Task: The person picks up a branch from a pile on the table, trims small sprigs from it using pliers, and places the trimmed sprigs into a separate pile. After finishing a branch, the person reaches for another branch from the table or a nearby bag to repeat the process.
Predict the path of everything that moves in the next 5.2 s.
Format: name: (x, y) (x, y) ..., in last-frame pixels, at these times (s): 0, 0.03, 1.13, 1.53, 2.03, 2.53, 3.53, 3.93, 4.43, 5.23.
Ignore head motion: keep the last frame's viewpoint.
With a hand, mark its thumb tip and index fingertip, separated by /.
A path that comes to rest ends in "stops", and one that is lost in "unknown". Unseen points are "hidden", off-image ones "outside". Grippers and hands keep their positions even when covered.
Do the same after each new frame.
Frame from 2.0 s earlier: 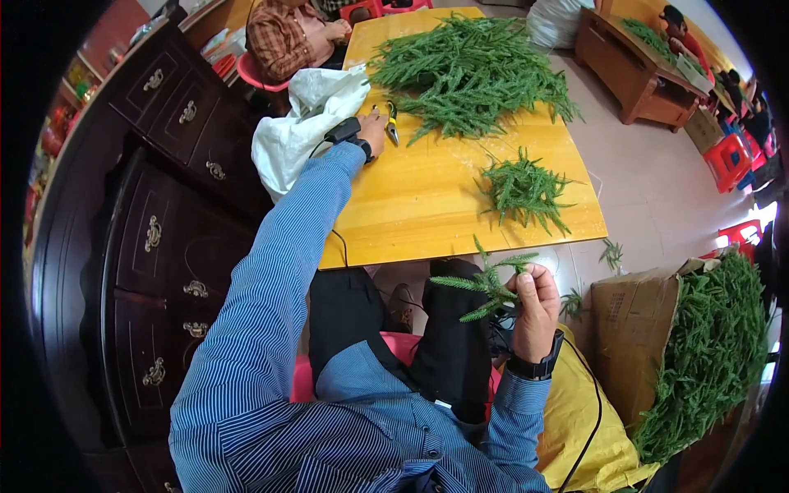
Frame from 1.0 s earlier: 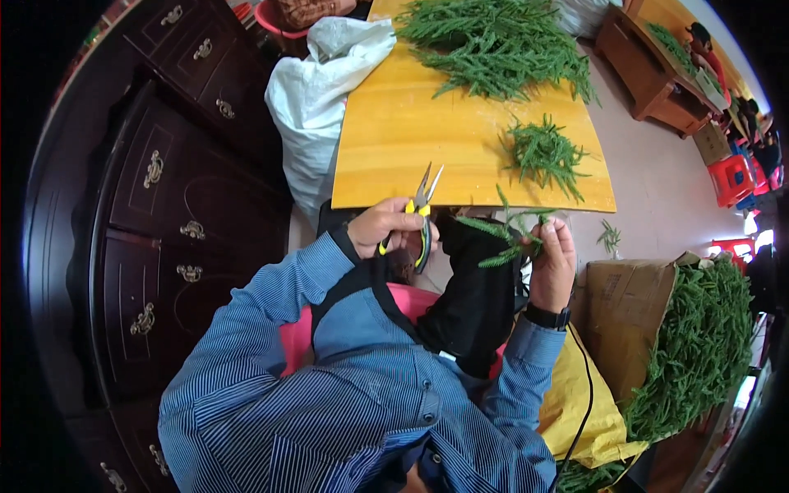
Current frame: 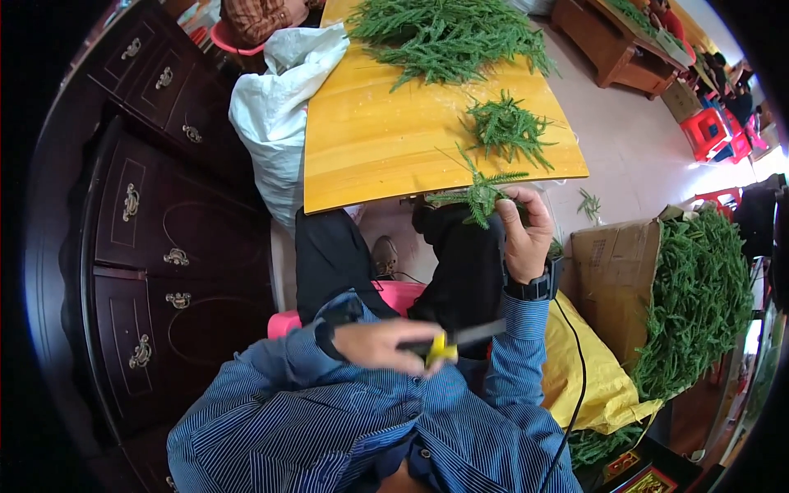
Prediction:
yellow and black needle-nose pliers: (444, 346) (443, 325) (431, 209) (433, 208) (436, 212) (434, 196) (439, 191) (439, 172) (443, 165) (439, 272)
green artificial fir sprig: (481, 195) (482, 195) (450, 223) (451, 220) (450, 222) (450, 211) (455, 215) (472, 197) (499, 200) (421, 146)
left hand: (422, 375)/(455, 358) (420, 356)/(451, 337) (419, 237)/(431, 215) (420, 239)/(430, 219) (431, 238)/(438, 217) (424, 224)/(431, 205) (434, 215)/(441, 204) (436, 197)/(446, 183) (443, 185)/(458, 170) (433, 295)/(450, 282)
right hand: (503, 201)/(505, 192) (502, 202)/(505, 192) (460, 213)/(459, 205) (468, 211)/(464, 210) (466, 209)/(463, 213) (461, 186)/(458, 193) (473, 182)/(467, 187) (492, 176)/(485, 169) (512, 176)/(511, 173) (443, 118)/(431, 110)

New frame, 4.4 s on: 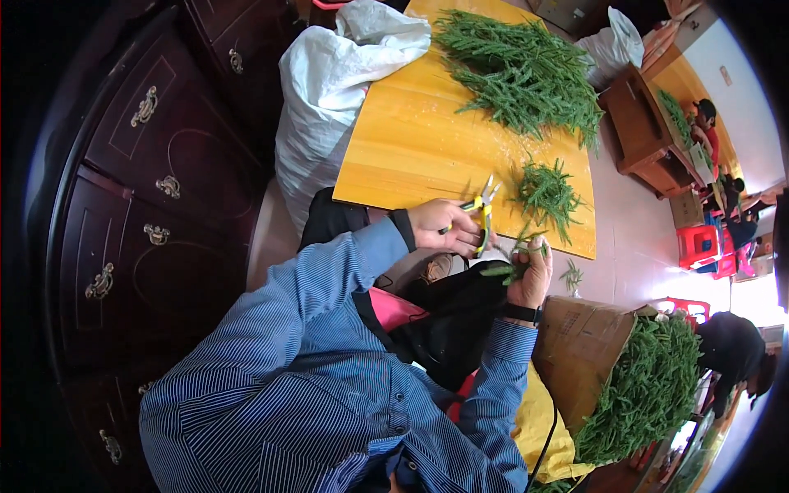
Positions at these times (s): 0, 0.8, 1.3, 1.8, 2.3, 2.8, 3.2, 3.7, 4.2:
yellow and black needle-nose pliers: (482, 206) (441, 301) (445, 306) (444, 298) (441, 296) (457, 244) (466, 243) (461, 229) (459, 230)
green artificial fir sprig: (519, 256) (477, 183) (449, 165) stops
green artificial fir sprig: hidden hidden hidden (550, 192) (577, 225) (540, 253) (517, 245) (514, 253) (519, 253)
left hand: (476, 224)/(492, 214) (427, 321)/(444, 313) (426, 328)/(443, 321) (430, 318)/(445, 310) (427, 316)/(444, 307) (435, 273)/(459, 257) (444, 265)/(466, 245) (435, 248)/(462, 228) (430, 245)/(455, 229)
right hand: (537, 238)/(536, 235) (506, 166)/(495, 152) (538, 162)/(541, 157) (544, 190)/(557, 190) (589, 230)/(595, 229) (559, 254)/(553, 249) (524, 250)/(529, 242) (522, 252)/(527, 247) (527, 250)/(528, 250)

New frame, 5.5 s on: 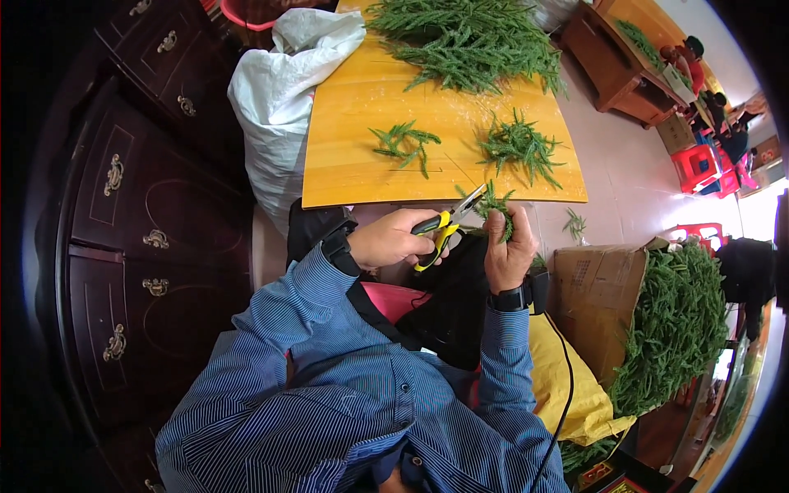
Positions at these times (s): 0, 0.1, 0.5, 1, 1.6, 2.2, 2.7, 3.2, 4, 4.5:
yellow and black needle-nose pliers: (449, 222) (449, 222) (451, 209) (452, 210) (451, 213) (452, 210) (460, 203) (456, 199) (461, 209) (469, 218)
green artificial fir sprig: (493, 210) (490, 209) (482, 212) (479, 213) (474, 215) (474, 211) (485, 208) (489, 211) (496, 217) (504, 215)
left hand: (432, 250)/(451, 234) (433, 248)/(452, 233) (439, 237)/(452, 227) (444, 238)/(454, 229) (442, 241)/(449, 234) (436, 240)/(448, 224) (438, 227)/(451, 195) (432, 222)/(449, 186) (430, 228)/(455, 192) (441, 241)/(462, 197)
right hand: (496, 210)/(498, 213) (492, 211)/(496, 211) (484, 214)/(491, 209) (479, 216)/(485, 211) (475, 219)/(480, 211) (471, 219)/(478, 211) (509, 209)/(487, 205) (480, 216)/(478, 207) (484, 218)/(481, 218) (492, 216)/(491, 222)

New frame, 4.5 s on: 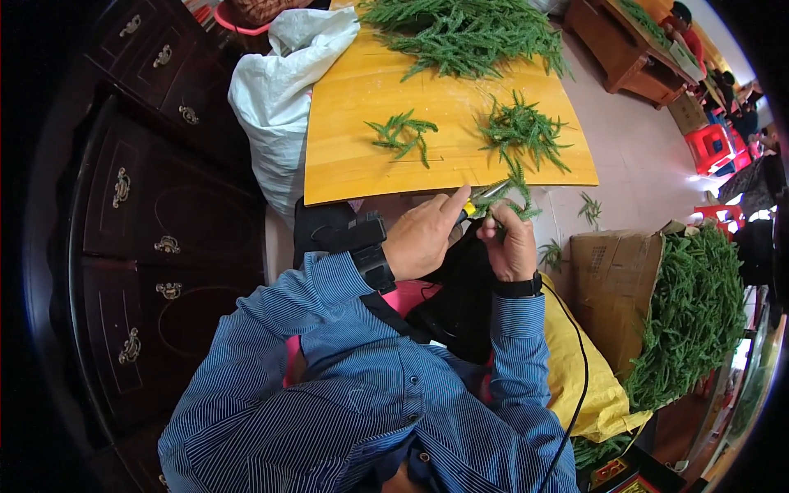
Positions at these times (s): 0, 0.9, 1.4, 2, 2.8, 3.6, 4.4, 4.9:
yellow and black needle-nose pliers: (472, 207) (466, 213) (461, 199) (457, 198) (451, 192) (430, 241) (435, 241) (423, 253)
green artificial fir sprig: (509, 202) (500, 199) (496, 189) (494, 188) (535, 177) (390, 109) (383, 126) (383, 126)
left hand: (444, 232)/(463, 185) (443, 238)/(456, 195) (448, 220)/(456, 189) (450, 219)/(458, 194) (450, 214)/(466, 203) (420, 264)/(440, 246) (423, 266)/(439, 253) (428, 266)/(438, 250)
right hand: (496, 204)/(496, 210) (486, 207)/(482, 207) (479, 194)/(475, 197) (480, 191)/(478, 191) (528, 179)/(525, 178) (385, 117)/(385, 132) (515, 90)/(518, 84) (541, 109)/(544, 100)

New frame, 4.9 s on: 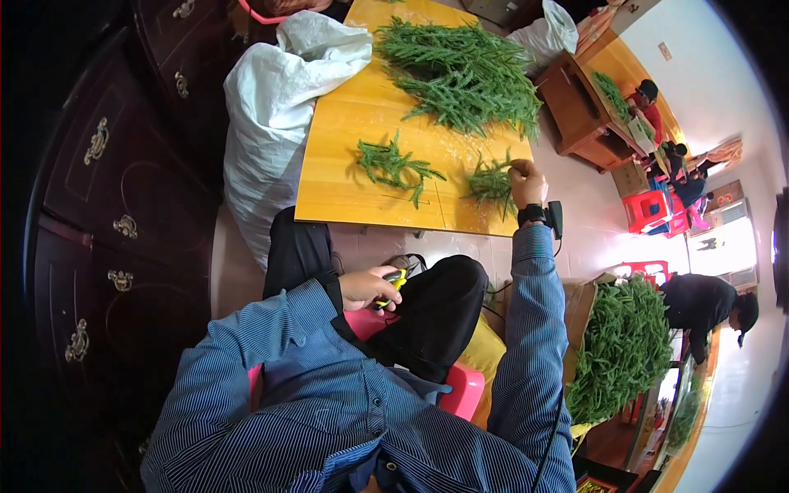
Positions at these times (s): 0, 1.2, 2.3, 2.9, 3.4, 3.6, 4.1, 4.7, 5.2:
yellow and black needle-nose pliers: (394, 282) (407, 229) (428, 249) (426, 250) (432, 245) (431, 240) (431, 244) (434, 249) (443, 239)
green artificial fir sprig: (501, 176) (472, 250) (461, 251) (460, 249) (455, 251) (454, 245) (451, 251) (448, 258) (454, 247)
left hand: (400, 295)/(407, 281) (393, 263)/(412, 238) (404, 277)/(427, 245) (404, 275)/(428, 248) (412, 275)/(430, 244) (412, 275)/(428, 246) (407, 276)/(428, 241) (411, 279)/(432, 238) (424, 264)/(441, 229)
right hand: (511, 169)/(515, 162) (486, 236)/(491, 229) (471, 244)/(481, 239) (471, 245)/(480, 241) (466, 245)/(474, 240) (473, 243)/(478, 236) (466, 244)/(469, 242) (464, 242)/(469, 241) (470, 235)/(472, 236)

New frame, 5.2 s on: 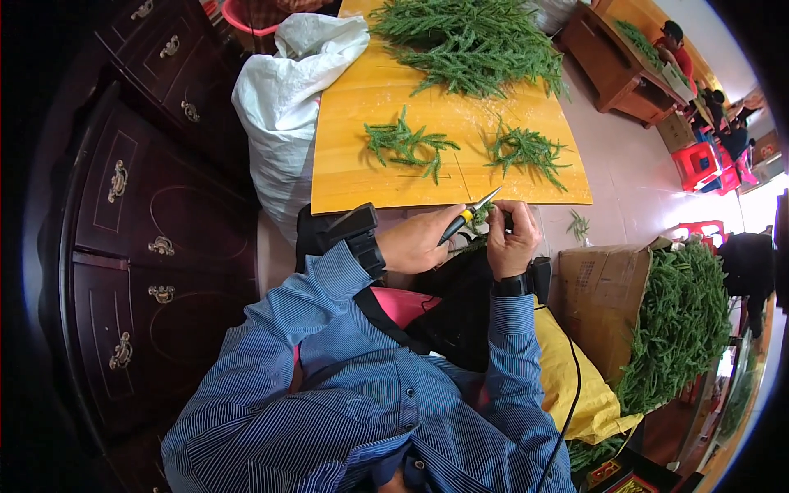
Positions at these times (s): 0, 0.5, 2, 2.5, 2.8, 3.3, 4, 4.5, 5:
yellow and black needle-nose pliers: (469, 214) (468, 210) (461, 205) (467, 210) (467, 210) (459, 211) (462, 211) (469, 208) (474, 195)
left hand: (450, 243)/(465, 204) (454, 233)/(464, 203) (453, 233)/(467, 221) (451, 239)/(469, 220) (440, 240)/(466, 209) (439, 239)/(464, 213) (442, 234)/(464, 210) (450, 229)/(467, 208) (462, 220)/(472, 205)

